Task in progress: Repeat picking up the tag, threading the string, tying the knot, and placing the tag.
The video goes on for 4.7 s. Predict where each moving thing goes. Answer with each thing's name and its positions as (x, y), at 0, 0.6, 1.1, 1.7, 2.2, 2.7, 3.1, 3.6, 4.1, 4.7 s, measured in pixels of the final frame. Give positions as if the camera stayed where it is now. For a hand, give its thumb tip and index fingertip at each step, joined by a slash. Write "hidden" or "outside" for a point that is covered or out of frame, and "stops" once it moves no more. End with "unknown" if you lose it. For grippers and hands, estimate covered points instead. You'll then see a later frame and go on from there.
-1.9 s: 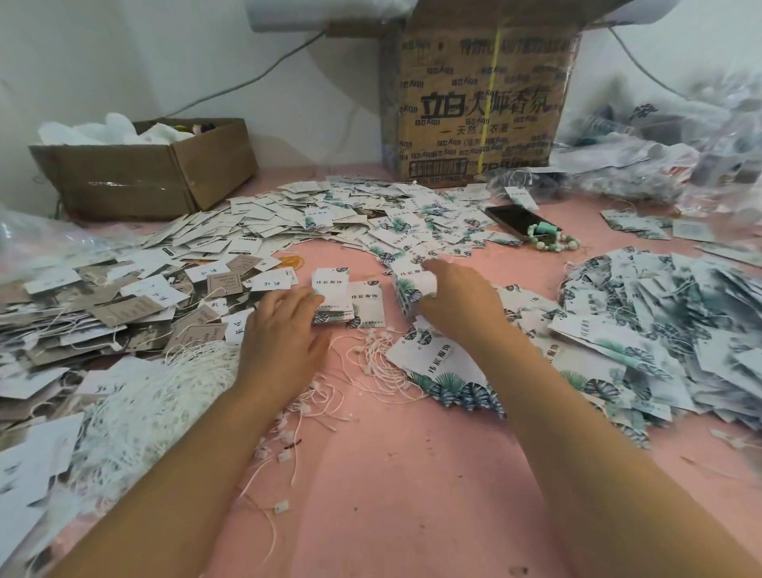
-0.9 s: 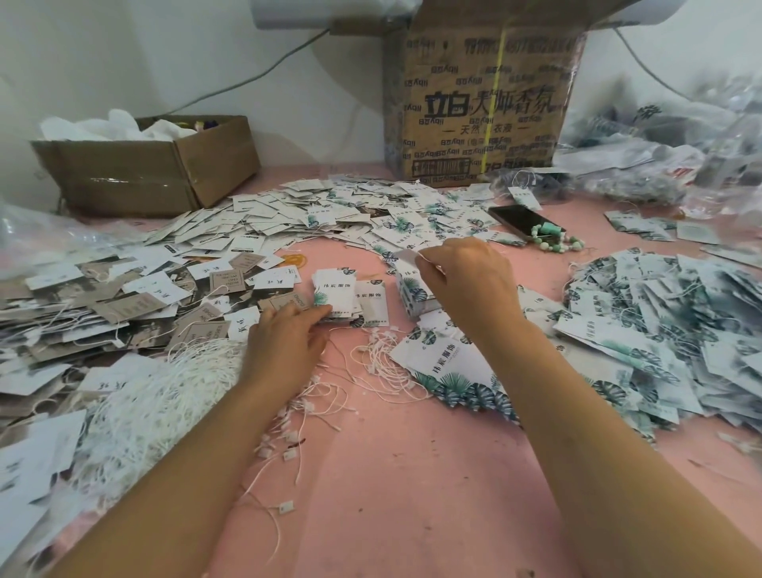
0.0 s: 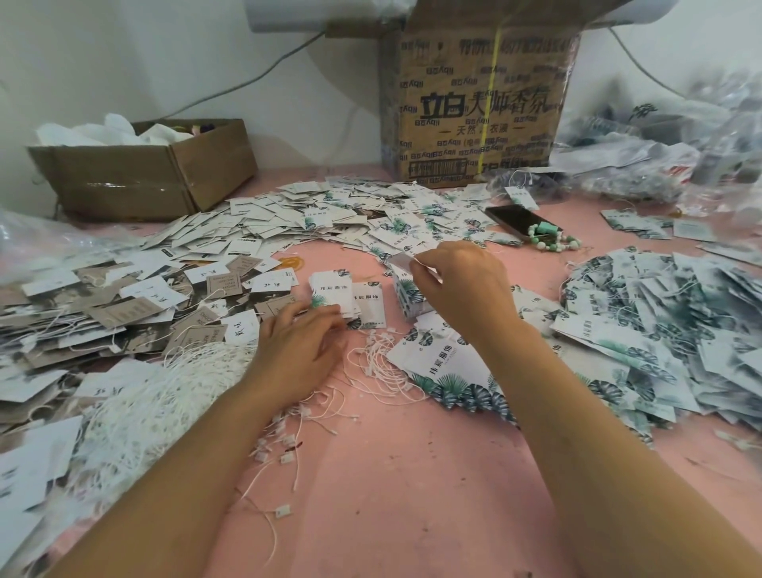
translucent leaf-print tag: (408, 263) (405, 263) (405, 264) (402, 264) (349, 302) (320, 305) (317, 299) (329, 307) (332, 311) (355, 294)
white printed card tag: (333, 294) (334, 297) (329, 308) (323, 296) (318, 298) (302, 279) (291, 291) (309, 341) hidden hidden
white tag string: hidden hidden hidden hidden hidden hidden hidden (373, 273) (369, 276) (378, 242)
left hand: (344, 333)/(347, 313) (344, 336)/(330, 288) (349, 337)/(338, 314) (320, 320)/(321, 308) (303, 300)/(320, 297) (315, 318)/(298, 274) (310, 299)/(310, 290) (319, 304)/(316, 284) (323, 310)/(324, 281) (349, 286)/(359, 260)
right hand: (419, 253)/(431, 282) (415, 255)/(425, 283) (414, 255)/(424, 281) (408, 254)/(419, 279) (343, 318)/(339, 307) (339, 344)/(331, 319) (337, 314)/(342, 319) (358, 276)/(353, 276) (363, 275)/(367, 283) (374, 245)/(372, 239)

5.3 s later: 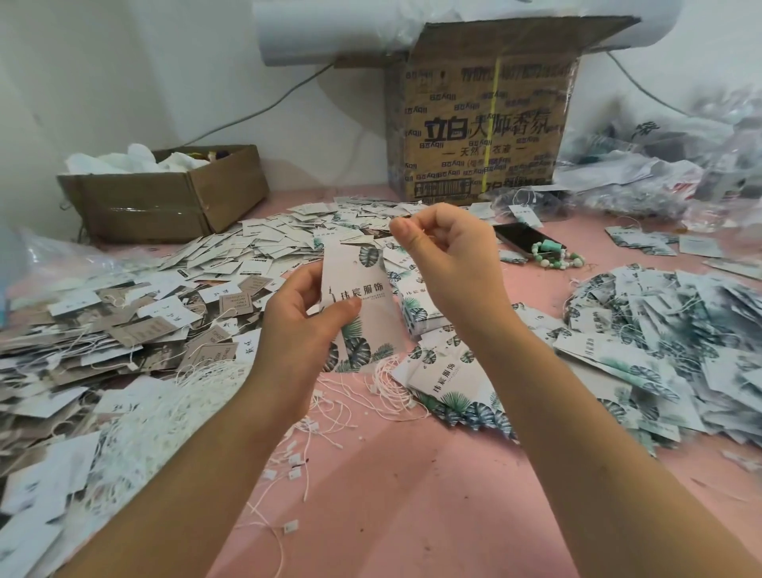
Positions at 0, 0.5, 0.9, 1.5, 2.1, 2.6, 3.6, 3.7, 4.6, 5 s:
translucent leaf-print tag: (361, 305) (359, 305) (357, 310) (355, 311) (365, 311) (365, 325) (361, 334) (360, 336) (350, 350) hidden
white printed card tag: hidden hidden hidden hidden hidden hidden hidden (366, 336) (362, 355) (359, 365)
white tag string: (394, 226) (374, 249) hidden hidden hidden hidden (367, 299) (392, 295) (367, 290) (362, 299)
left hand: (355, 297)/(352, 267) (353, 297)/(349, 260) (353, 297)/(351, 251) (359, 294)/(358, 246) (328, 270)/(359, 261) (347, 274)/(346, 275) (334, 281)/(337, 282) (321, 275)/(329, 277) (325, 285)/(327, 266) (363, 297)/(370, 302)
right hand: (388, 217)/(400, 241) (377, 247)/(368, 248) (360, 261)/(358, 267) (362, 254)/(360, 260) (357, 250)/(354, 254) (344, 269)/(343, 270) (376, 292)/(375, 293) (395, 294)/(394, 297) (405, 270)/(404, 266) (358, 286)/(355, 284)

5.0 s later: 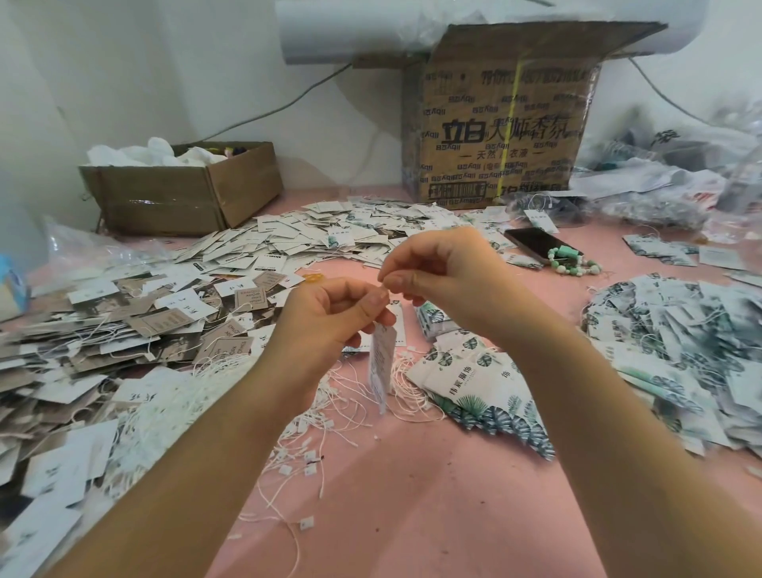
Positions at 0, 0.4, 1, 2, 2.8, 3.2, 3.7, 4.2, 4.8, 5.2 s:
translucent leaf-print tag: hidden hidden hidden hidden (387, 377) (394, 351) (393, 325) (471, 373) stops
white tag string: (386, 298) (387, 295) (380, 290) (376, 287) (387, 278) (415, 285) (381, 261) hidden hidden hidden
left hand: (387, 296)/(393, 300) (386, 294)/(396, 293) (385, 289)/(394, 294) (383, 281)/(368, 281) (428, 348)/(387, 345) (405, 335)/(402, 280) (383, 301)/(360, 262) (374, 367)/(379, 361) (377, 361)/(369, 354) (376, 363)/(374, 368)
right hand: (381, 284)/(379, 283) (381, 286)/(383, 286) (378, 282)/(378, 282) (373, 280)/(367, 276) (396, 246)/(396, 255) (423, 257)/(418, 267) (391, 283)/(382, 312) (484, 334)/(438, 331) (456, 331)/(455, 338) (437, 334)/(445, 342)

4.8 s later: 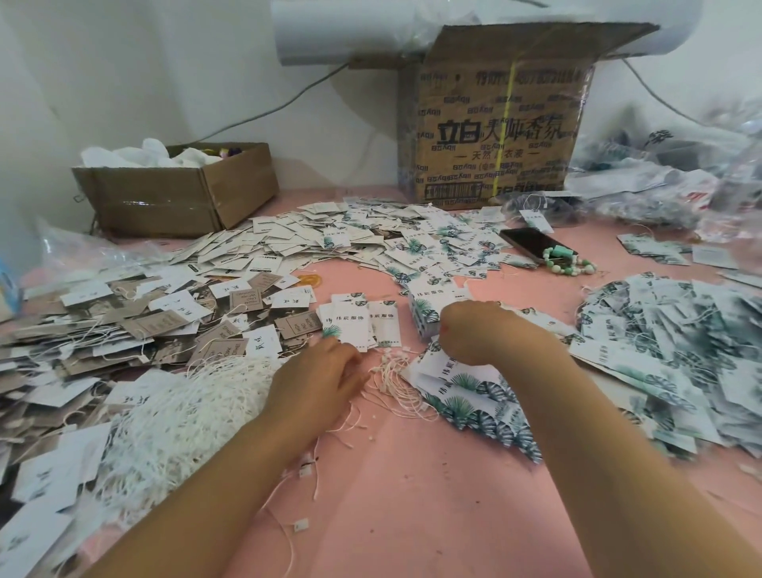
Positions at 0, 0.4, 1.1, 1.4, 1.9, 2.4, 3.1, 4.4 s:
translucent leaf-print tag: (437, 298) (437, 298) (437, 298) (437, 298) (437, 298) (430, 303) (420, 288) (427, 287)
left hand: (372, 362)/(364, 354) (372, 364)/(369, 368) (372, 329)/(377, 334) (369, 329)/(377, 337) (370, 343)/(380, 336) (352, 350)/(346, 314) (349, 352)/(349, 339) (360, 340)/(351, 341)
right hand: (451, 331)/(450, 338) (432, 334)/(440, 342) (380, 345)/(386, 352) (444, 286)/(434, 296) (376, 362)/(362, 325) (436, 318)/(441, 301) (448, 286)/(443, 292) (434, 285)/(434, 289)

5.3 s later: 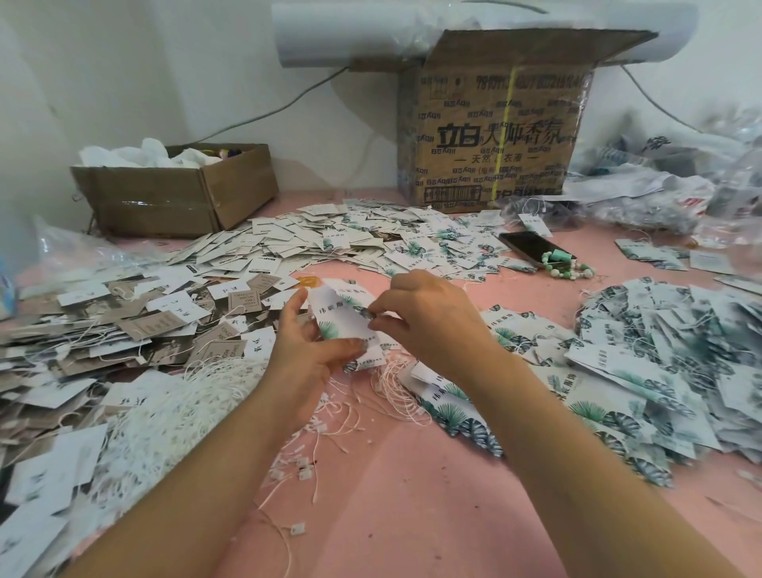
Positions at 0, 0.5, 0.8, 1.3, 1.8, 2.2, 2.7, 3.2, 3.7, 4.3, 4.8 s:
translucent leaf-print tag: (349, 319) (342, 333) (361, 349) (379, 357) (386, 359) (388, 357) (387, 356) (390, 355) (383, 349) (358, 336) (344, 340)
white tag string: hidden hidden hidden (391, 299) hidden hidden hidden hidden hidden (354, 308) (367, 300)
left hand: (362, 349)/(315, 284) (336, 314)/(341, 311) (357, 334)/(360, 318) (375, 352)/(376, 324) (385, 349)/(383, 317) (388, 346)/(385, 308) (382, 335)/(383, 304) (360, 315)/(376, 306) (361, 315)/(373, 310) (317, 298)/(328, 297) (303, 289)/(302, 284)
right hand: (366, 314)/(364, 302) (357, 343)/(348, 339) (385, 303)/(365, 296) (385, 288)/(386, 294) (377, 292)/(379, 293) (379, 290)/(382, 288) (369, 295)/(372, 295) (367, 295)/(369, 296) (358, 301)/(359, 300) (379, 298)/(386, 308) (431, 283)/(419, 285)

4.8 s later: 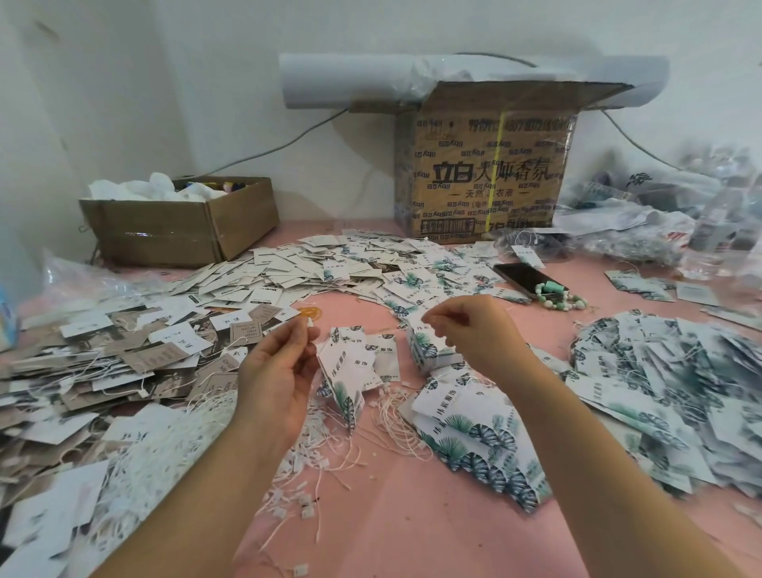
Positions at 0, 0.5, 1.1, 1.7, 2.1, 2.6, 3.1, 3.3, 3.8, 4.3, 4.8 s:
translucent leaf-print tag: (349, 375) (382, 410) hidden hidden hidden hidden hidden hidden (397, 417) (386, 421) (464, 406)
white printed card tag: hidden hidden (375, 467) (379, 490) (381, 489) (379, 492) (373, 491) (379, 481) hidden hidden hidden
white tag string: (369, 334) (370, 345) (377, 409) (392, 451) (395, 441) (391, 438) (383, 445) (388, 435) (424, 384) (402, 368) hidden
left hand: (307, 324)/(306, 319) (376, 346)/(377, 331) (380, 414)/(382, 413) (395, 447)/(394, 450) (394, 437)/(402, 445) (389, 441)/(396, 445) (402, 444)/(378, 431) (414, 457)/(389, 433) (384, 426)/(385, 425) (359, 402)/(356, 398) (340, 414)/(345, 414)
right hand: (430, 317)/(419, 319) (371, 336)/(368, 336) (382, 405)/(375, 404) (394, 437)/(395, 442) (401, 429)/(399, 433) (393, 433)/(384, 428) (380, 443)/(384, 448) (386, 419)/(387, 436) (441, 360)/(440, 370) (408, 404)/(388, 410) (498, 397)/(472, 358)

